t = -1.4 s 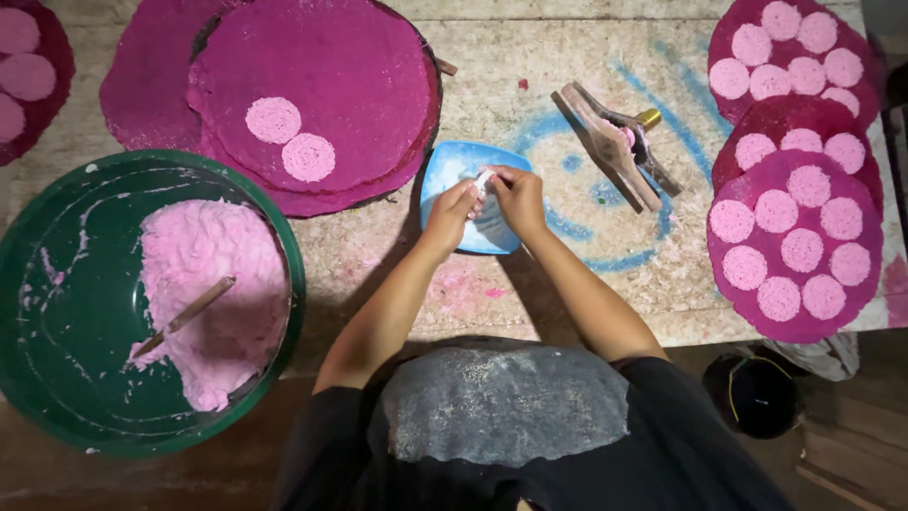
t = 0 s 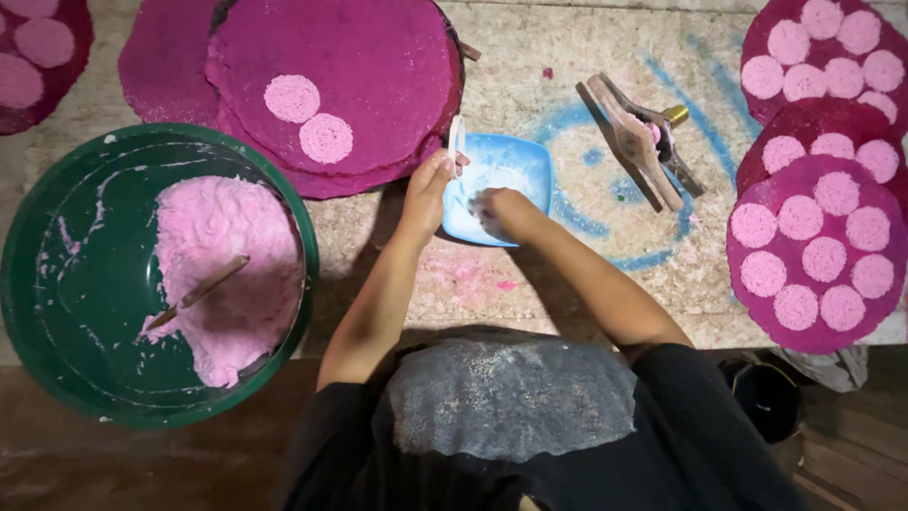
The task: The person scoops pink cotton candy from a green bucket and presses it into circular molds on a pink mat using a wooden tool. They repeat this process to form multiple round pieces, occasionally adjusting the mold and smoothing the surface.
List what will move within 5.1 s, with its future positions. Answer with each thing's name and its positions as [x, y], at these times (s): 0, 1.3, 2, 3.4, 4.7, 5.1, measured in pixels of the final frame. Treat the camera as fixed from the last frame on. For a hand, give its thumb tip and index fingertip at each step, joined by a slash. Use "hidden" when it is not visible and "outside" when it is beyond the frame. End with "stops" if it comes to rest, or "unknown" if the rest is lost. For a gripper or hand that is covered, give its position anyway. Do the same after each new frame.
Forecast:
white ring mold: [455, 146] [483, 166] [486, 168] [461, 161] [442, 148] [441, 169]
stack of round pink mats: [335, 78] [335, 78] [335, 78] [335, 78] [513, 184] [508, 188]
left hand: [454, 151]/[469, 159] [486, 156]/[499, 148] [494, 149]/[507, 169] [461, 196]/[462, 189] [422, 182]/[440, 171] [396, 160]/[371, 138]
right hand: [470, 212]/[453, 197] [491, 185]/[487, 181] [508, 161]/[499, 141] [483, 143]/[484, 130] [611, 180]/[605, 161] [641, 162]/[717, 113]

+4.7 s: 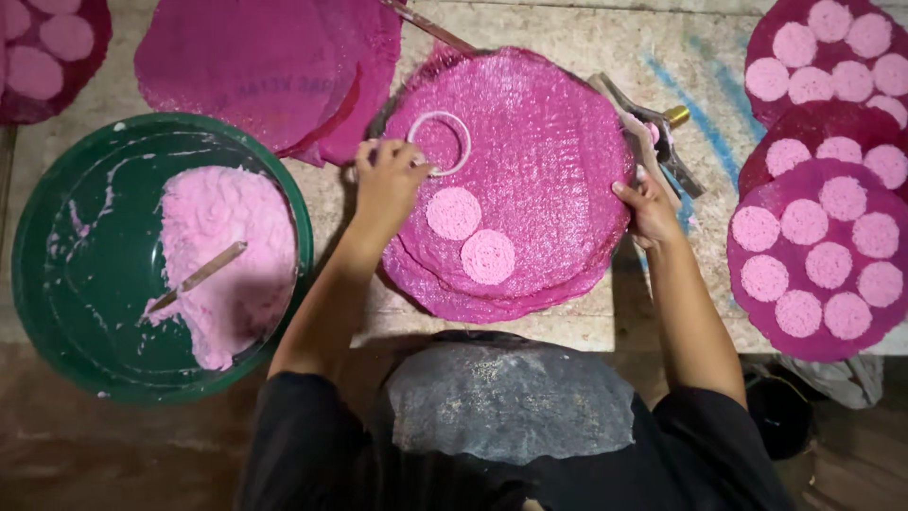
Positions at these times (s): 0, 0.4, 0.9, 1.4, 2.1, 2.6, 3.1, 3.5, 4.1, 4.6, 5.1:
white ring mold: [438, 143] [437, 163] [433, 201] [429, 210] [429, 210] [429, 210] [429, 210] [429, 210] [429, 210] [432, 206] [428, 146]
wooden press with brass nozzle: [648, 142] [648, 142] [704, 87] [528, 155] [424, 179] [435, 163] [444, 171] [447, 154] [490, 121] [582, 134] [518, 147]
left hand: [417, 176]/[435, 165] [392, 154]/[368, 132] [412, 230]/[400, 198] [363, 157]/[385, 121] [280, 158]/[326, 160] [303, 129]/[345, 140] [316, 138]/[355, 147] [314, 106]/[355, 120] [397, 205]/[369, 165] [445, 238]/[409, 160] [511, 234]/[508, 121]
right hand: [606, 177]/[601, 159] [637, 160]/[713, 111] [682, 151]/[699, 126] [587, 175]/[556, 215] [464, 173]/[505, 214] [478, 161]/[505, 183] [483, 164]/[513, 197] [486, 149]/[504, 170] [534, 137]/[531, 177] [615, 174]/[579, 204] [575, 208]/[561, 201]

